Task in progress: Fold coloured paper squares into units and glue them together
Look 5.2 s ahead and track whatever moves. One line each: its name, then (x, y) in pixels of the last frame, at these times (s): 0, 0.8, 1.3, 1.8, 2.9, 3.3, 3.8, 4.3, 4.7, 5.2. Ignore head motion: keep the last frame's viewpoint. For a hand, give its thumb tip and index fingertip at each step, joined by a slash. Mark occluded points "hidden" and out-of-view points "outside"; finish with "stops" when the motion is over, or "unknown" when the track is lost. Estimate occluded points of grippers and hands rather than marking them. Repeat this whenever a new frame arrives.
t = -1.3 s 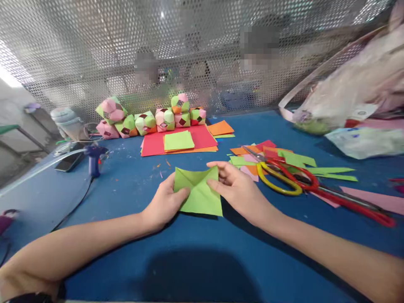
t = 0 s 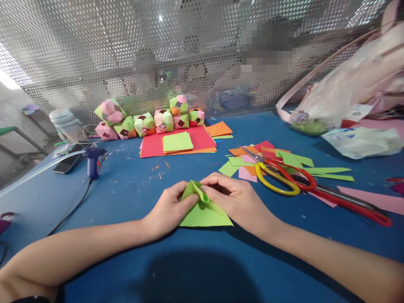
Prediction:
green paper square: (202, 208) (197, 204) (197, 205) (195, 211) (198, 213) (199, 209) (199, 208) (199, 210) (199, 211) (198, 200)
left hand: (199, 195)/(199, 199) (196, 191)/(195, 195) (197, 188)/(196, 188) (194, 182)/(192, 188) (194, 197)/(194, 200) (192, 197)/(196, 196) (191, 193)/(198, 195) (200, 200)/(197, 197) (197, 201)/(195, 198) (193, 193)/(198, 188)
right hand: (202, 188)/(199, 191) (202, 190)/(200, 192) (202, 189)/(203, 196) (200, 195)/(203, 203) (202, 197)/(204, 201) (207, 196)/(201, 198) (211, 195)/(201, 199) (212, 200)/(198, 203) (205, 200)/(198, 202) (205, 193)/(199, 195)

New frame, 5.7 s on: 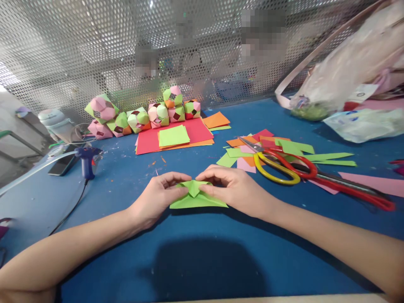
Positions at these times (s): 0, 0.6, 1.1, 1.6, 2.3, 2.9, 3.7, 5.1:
green paper square: (196, 195) (197, 201) (196, 204) (196, 206) (197, 205) (196, 210) (193, 202) (194, 193)
left hand: (193, 189)/(192, 181) (191, 193)/(195, 186) (192, 192)/(196, 193) (189, 197)/(196, 195) (193, 193)/(201, 193) (192, 194)/(200, 196) (184, 190)/(188, 194) (185, 188)/(179, 187)
right hand: (201, 187)/(196, 185) (202, 189)/(203, 190) (201, 189)/(202, 194) (201, 191)/(202, 196) (200, 191)/(200, 196) (200, 193)/(199, 199) (200, 186)/(197, 189) (199, 183)/(203, 188)

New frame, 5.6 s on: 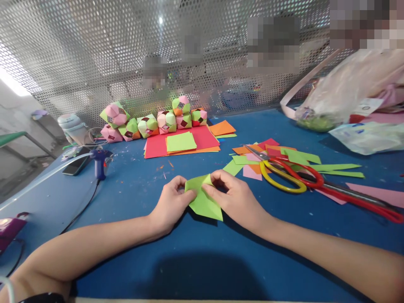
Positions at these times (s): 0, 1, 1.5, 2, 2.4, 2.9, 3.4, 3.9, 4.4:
green paper square: (203, 198) (192, 189) (189, 190) (190, 191) (191, 189) (191, 189) (190, 192) stops
left hand: (198, 191)/(191, 191) (188, 178)/(184, 179) (186, 180)/(186, 182) (190, 183)/(190, 184) (186, 177)/(195, 180) (186, 177)/(192, 186) (187, 179)/(189, 189) (186, 177)/(186, 189) (187, 179)/(189, 191)
right hand: (205, 186)/(210, 190) (192, 174)/(192, 177) (195, 181)/(184, 181) (198, 181)/(185, 179) (198, 181)/(187, 172) (198, 180)/(189, 183) (197, 184)/(185, 183) (192, 176)/(188, 176) (191, 177)/(191, 181)

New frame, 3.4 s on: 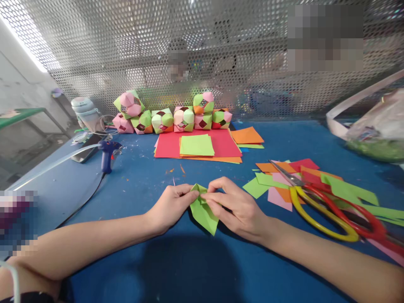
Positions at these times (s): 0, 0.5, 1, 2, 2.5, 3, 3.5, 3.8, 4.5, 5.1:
green paper square: (203, 210) (204, 207) (206, 210) (207, 217) (202, 205) (204, 206) (206, 212) (202, 197) (197, 183) (199, 190)
left hand: (202, 193)/(201, 205) (200, 190)/(197, 204) (201, 192)/(201, 206) (205, 197)/(197, 211) (199, 188)/(202, 200) (200, 190)/(205, 198) (200, 192)/(202, 204) (195, 186)/(195, 192) (189, 183)/(184, 184) (200, 190)/(194, 190)
right hand: (212, 202)/(198, 198) (207, 190)/(202, 188) (206, 192)/(205, 196) (206, 193)/(203, 198) (204, 192)/(206, 196) (207, 191)/(204, 195) (202, 194)/(197, 188) (205, 184)/(207, 192) (200, 194)/(200, 172) (206, 186)/(207, 181)

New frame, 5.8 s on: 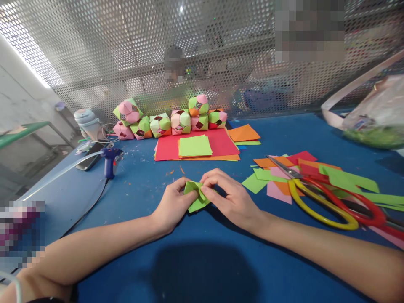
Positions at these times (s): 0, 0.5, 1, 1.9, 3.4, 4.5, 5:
left hand: (201, 192)/(197, 193) (201, 192)/(201, 191) (199, 186)/(203, 185) (197, 185)/(205, 183) (195, 186)/(202, 186) (193, 183)/(196, 185) (193, 180)/(198, 178)
right hand: (207, 188)/(207, 193) (204, 185)/(201, 185) (204, 184)/(202, 186) (205, 185)/(203, 187) (205, 186)/(202, 188) (205, 181)/(202, 184) (206, 181)/(198, 180)

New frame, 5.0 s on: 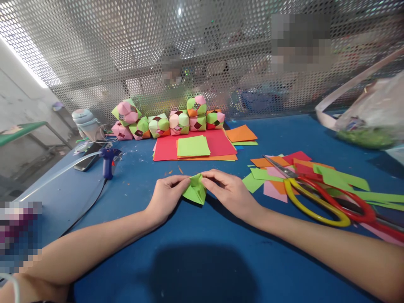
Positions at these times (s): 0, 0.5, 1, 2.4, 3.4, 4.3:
green paper square: (196, 190) (197, 194) (197, 193) (198, 200) (193, 187) (193, 190)
left hand: (191, 180)/(196, 177) (194, 182)/(199, 182) (193, 181)/(198, 182) (195, 186)/(198, 191) (189, 179)/(191, 184) (194, 182)/(193, 182)
right hand: (204, 180)/(197, 180) (203, 182)/(199, 186) (203, 180)/(197, 183) (202, 187)/(197, 190) (199, 183)/(195, 183) (199, 185)/(198, 187)

